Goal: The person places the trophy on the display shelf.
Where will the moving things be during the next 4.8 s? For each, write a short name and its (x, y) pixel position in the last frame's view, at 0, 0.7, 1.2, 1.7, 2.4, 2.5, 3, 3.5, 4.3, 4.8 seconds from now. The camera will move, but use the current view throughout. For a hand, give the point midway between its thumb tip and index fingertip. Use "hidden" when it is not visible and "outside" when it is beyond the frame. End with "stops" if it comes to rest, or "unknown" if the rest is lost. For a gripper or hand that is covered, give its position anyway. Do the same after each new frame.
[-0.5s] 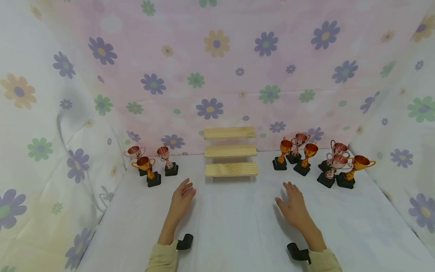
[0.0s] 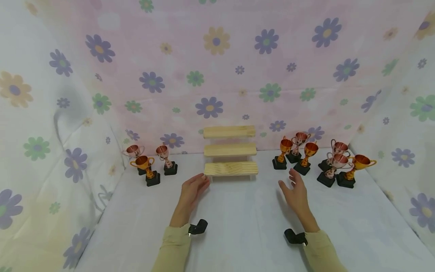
gold trophy with black base: (283, 154) (283, 154) (283, 152) (282, 153) (281, 153) (281, 151) (272, 136) (251, 124) (225, 119) (216, 119)
right hand: (281, 174) (279, 152) (280, 148) (278, 145) (278, 145) (278, 144) (268, 128) (247, 114) (221, 109) (210, 108)

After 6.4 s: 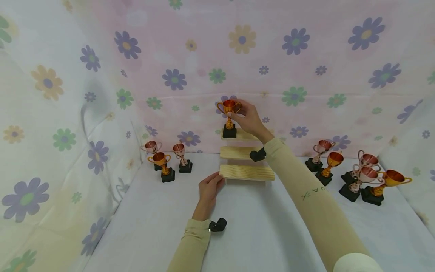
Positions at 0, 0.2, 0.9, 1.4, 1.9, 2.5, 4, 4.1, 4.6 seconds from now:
right hand: (224, 107) (224, 108) (247, 111) (295, 127) (326, 148) (335, 156) (327, 156) (327, 157) (324, 159)

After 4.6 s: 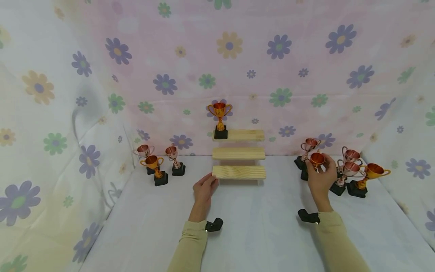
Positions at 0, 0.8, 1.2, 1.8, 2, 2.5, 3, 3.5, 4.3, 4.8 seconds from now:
gold trophy with black base: (313, 165) (305, 172) (299, 174) (287, 175) (284, 174) (273, 173) (264, 169) (254, 166) (244, 142) (241, 127)
right hand: (311, 157) (302, 165) (295, 166) (285, 166) (282, 165) (269, 164) (261, 160) (251, 155) (243, 131) (239, 115)

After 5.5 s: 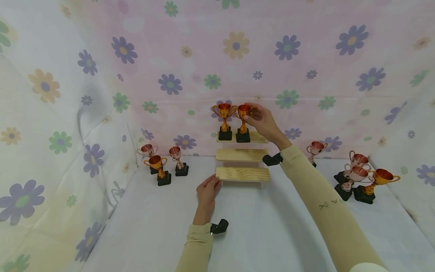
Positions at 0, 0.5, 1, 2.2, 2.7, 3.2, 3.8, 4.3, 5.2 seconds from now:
rose-pink trophy with black base: (313, 154) (313, 154) (313, 154) (313, 154) (313, 154) (313, 154) (313, 156) (310, 156) (301, 144)
right hand: (240, 111) (240, 110) (239, 110) (278, 144) (301, 163) (312, 161) (313, 144) (306, 146) (297, 134)

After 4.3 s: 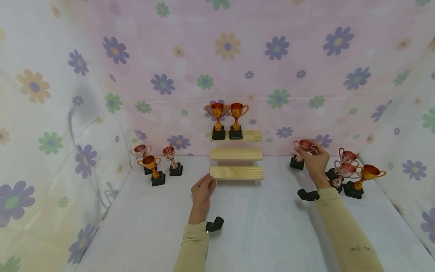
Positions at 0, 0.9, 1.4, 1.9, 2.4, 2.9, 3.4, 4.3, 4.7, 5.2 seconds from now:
rose-pink trophy with black base: (301, 153) (292, 141) (278, 129) (262, 120) (256, 121) stops
right hand: (297, 144) (288, 132) (275, 118) (260, 109) (253, 111) (251, 111) (251, 113) (272, 127) (299, 140) (340, 157)

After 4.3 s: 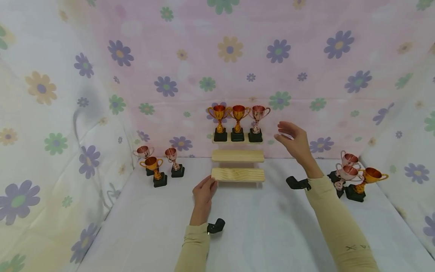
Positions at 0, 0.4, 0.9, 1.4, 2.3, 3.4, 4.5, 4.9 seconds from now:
rose-pink trophy with black base: (343, 181) (343, 181) (343, 181) (343, 181) (344, 180) (340, 182) (311, 178) (295, 176)
right hand: (273, 129) (301, 142) (341, 159) (354, 170) (346, 174) (338, 174) (308, 170) (292, 167)

